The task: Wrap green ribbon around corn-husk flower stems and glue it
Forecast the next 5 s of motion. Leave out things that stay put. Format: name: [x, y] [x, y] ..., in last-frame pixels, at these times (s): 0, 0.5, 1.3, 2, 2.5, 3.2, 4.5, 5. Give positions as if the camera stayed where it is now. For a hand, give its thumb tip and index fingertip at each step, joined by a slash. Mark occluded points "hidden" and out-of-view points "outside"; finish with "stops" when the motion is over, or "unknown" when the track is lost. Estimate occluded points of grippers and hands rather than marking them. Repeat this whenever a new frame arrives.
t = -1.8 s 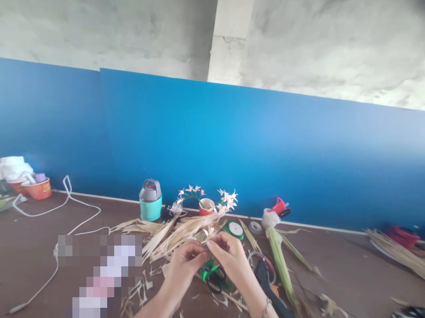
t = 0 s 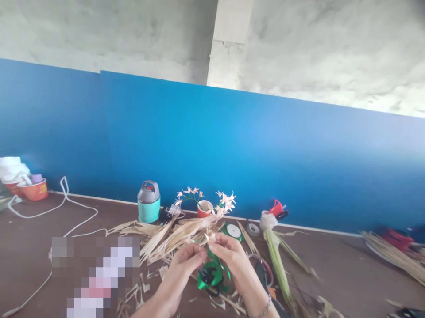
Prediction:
left hand: [208, 250]/[205, 262] [208, 252]/[202, 264] [206, 251]/[204, 261] [205, 258]/[203, 264] [206, 254]/[204, 245] [205, 251]/[205, 253] [208, 255]/[205, 257] [201, 256]/[202, 254]
right hand: [209, 244]/[209, 246] [206, 247]/[207, 248] [206, 247]/[206, 248] [208, 255]/[207, 255] [208, 245]/[210, 250] [204, 247]/[205, 243] [208, 251]/[210, 257] [207, 249]/[209, 255]

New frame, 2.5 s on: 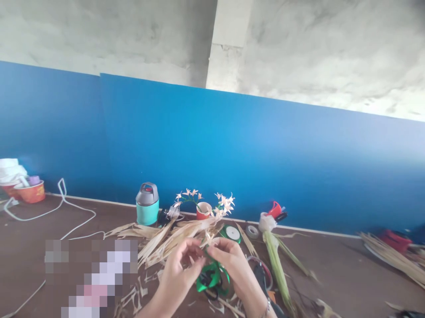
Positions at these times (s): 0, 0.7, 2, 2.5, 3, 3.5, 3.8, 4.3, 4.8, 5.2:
small corn-husk flower: [208, 240] [206, 242] [207, 245] [207, 243] [207, 245] [207, 248] [207, 248] [202, 248] [202, 248] [202, 252]
left hand: [204, 257]/[202, 247] [204, 254]/[204, 255] [207, 258]/[203, 260] [200, 259]/[201, 257] [208, 258]/[204, 263] [206, 265]/[203, 269] [207, 262]/[204, 262] [206, 253]/[206, 263] [197, 253]/[200, 259] [195, 255]/[198, 262]
right hand: [206, 247]/[209, 253] [203, 249]/[204, 245] [207, 254]/[208, 260] [206, 252]/[208, 257] [207, 254]/[206, 255] [207, 255]/[207, 260] stops

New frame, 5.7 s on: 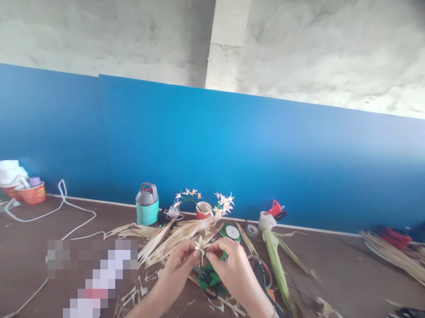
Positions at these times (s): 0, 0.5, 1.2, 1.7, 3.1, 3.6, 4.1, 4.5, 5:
green ribbon: [207, 276] [207, 277] [207, 278] [207, 279] [207, 278] [208, 279] [206, 275] [204, 274] [205, 268]
left hand: [200, 249]/[198, 259] [205, 254]/[199, 258] [203, 254]/[195, 262] [200, 251]/[196, 264] [207, 261]/[203, 276] [207, 265]/[206, 274] [208, 258]/[202, 263] [203, 258]/[201, 262] [203, 255]/[197, 262]
right hand: [210, 254]/[208, 260] [211, 254]/[208, 258] [211, 257]/[207, 261] [209, 257]/[207, 262] [208, 262]/[205, 236] [208, 263]/[205, 236] [205, 253]/[206, 233] [205, 256]/[206, 231] [203, 249]/[203, 258]

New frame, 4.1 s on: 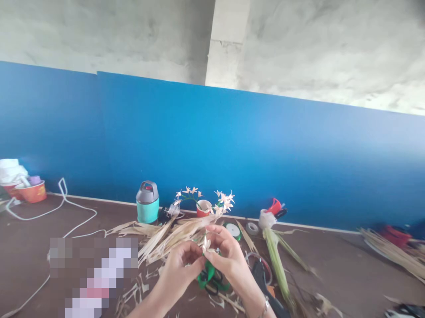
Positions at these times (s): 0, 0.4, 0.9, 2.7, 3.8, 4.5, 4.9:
right hand: [206, 251]/[207, 231] [206, 253]/[206, 230] [204, 247]/[204, 255] [205, 256]/[201, 252] [199, 246]/[205, 256] [204, 260]/[204, 260] [197, 251]/[202, 255]

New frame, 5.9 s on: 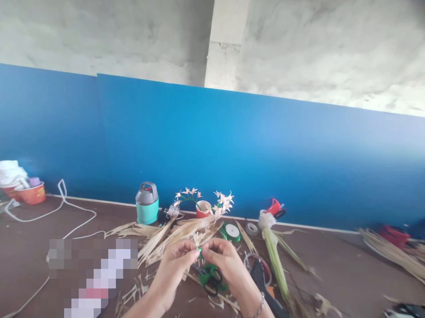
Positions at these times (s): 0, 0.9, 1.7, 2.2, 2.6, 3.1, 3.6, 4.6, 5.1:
small corn-husk flower: [198, 241] [204, 246] [200, 242] [197, 238] [200, 240] [203, 247] [206, 253] [200, 242] [199, 240]
green ribbon: [205, 269] [206, 277] [203, 276] [204, 268] [204, 265] [209, 269] [213, 271] [204, 270] [205, 268]
left hand: [199, 251]/[195, 259] [207, 259]/[202, 264] [196, 253]/[197, 256] [199, 250]/[197, 256] [199, 251]/[198, 259] [197, 255]/[197, 263] [200, 257]/[198, 265] [196, 249]/[194, 255] [201, 248]/[197, 257]
right hand: [200, 249]/[203, 254] [203, 255]/[203, 257] [197, 246]/[202, 255] [203, 243]/[204, 253] [202, 244]/[205, 254] [212, 244]/[215, 258] [212, 245]/[214, 250] [203, 248]/[207, 260] [202, 251]/[203, 257]

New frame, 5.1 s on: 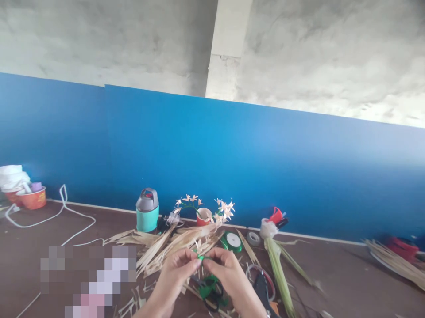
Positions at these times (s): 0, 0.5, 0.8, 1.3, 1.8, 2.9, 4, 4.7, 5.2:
small corn-husk flower: [199, 249] [199, 248] [204, 257] [204, 259] [200, 253] [201, 255] [203, 263] [199, 254] [197, 253]
green ribbon: [205, 279] [205, 280] [205, 283] [204, 291] [202, 284] [205, 276] [207, 294] [205, 289] [205, 288]
left hand: [202, 258]/[197, 268] [201, 262]/[197, 268] [203, 273]/[202, 276] [204, 278]/[199, 281] [194, 263]/[193, 267] [202, 268]/[197, 272] [201, 287]/[200, 287] [198, 268]/[197, 273] [197, 265]/[196, 273]
right hand: [202, 261]/[203, 267] [206, 262]/[203, 257] [204, 268]/[200, 264] [201, 272]/[203, 269] [197, 260]/[201, 265] [204, 266]/[205, 267] [201, 275]/[202, 275] [197, 263]/[204, 268] [197, 265]/[202, 264]

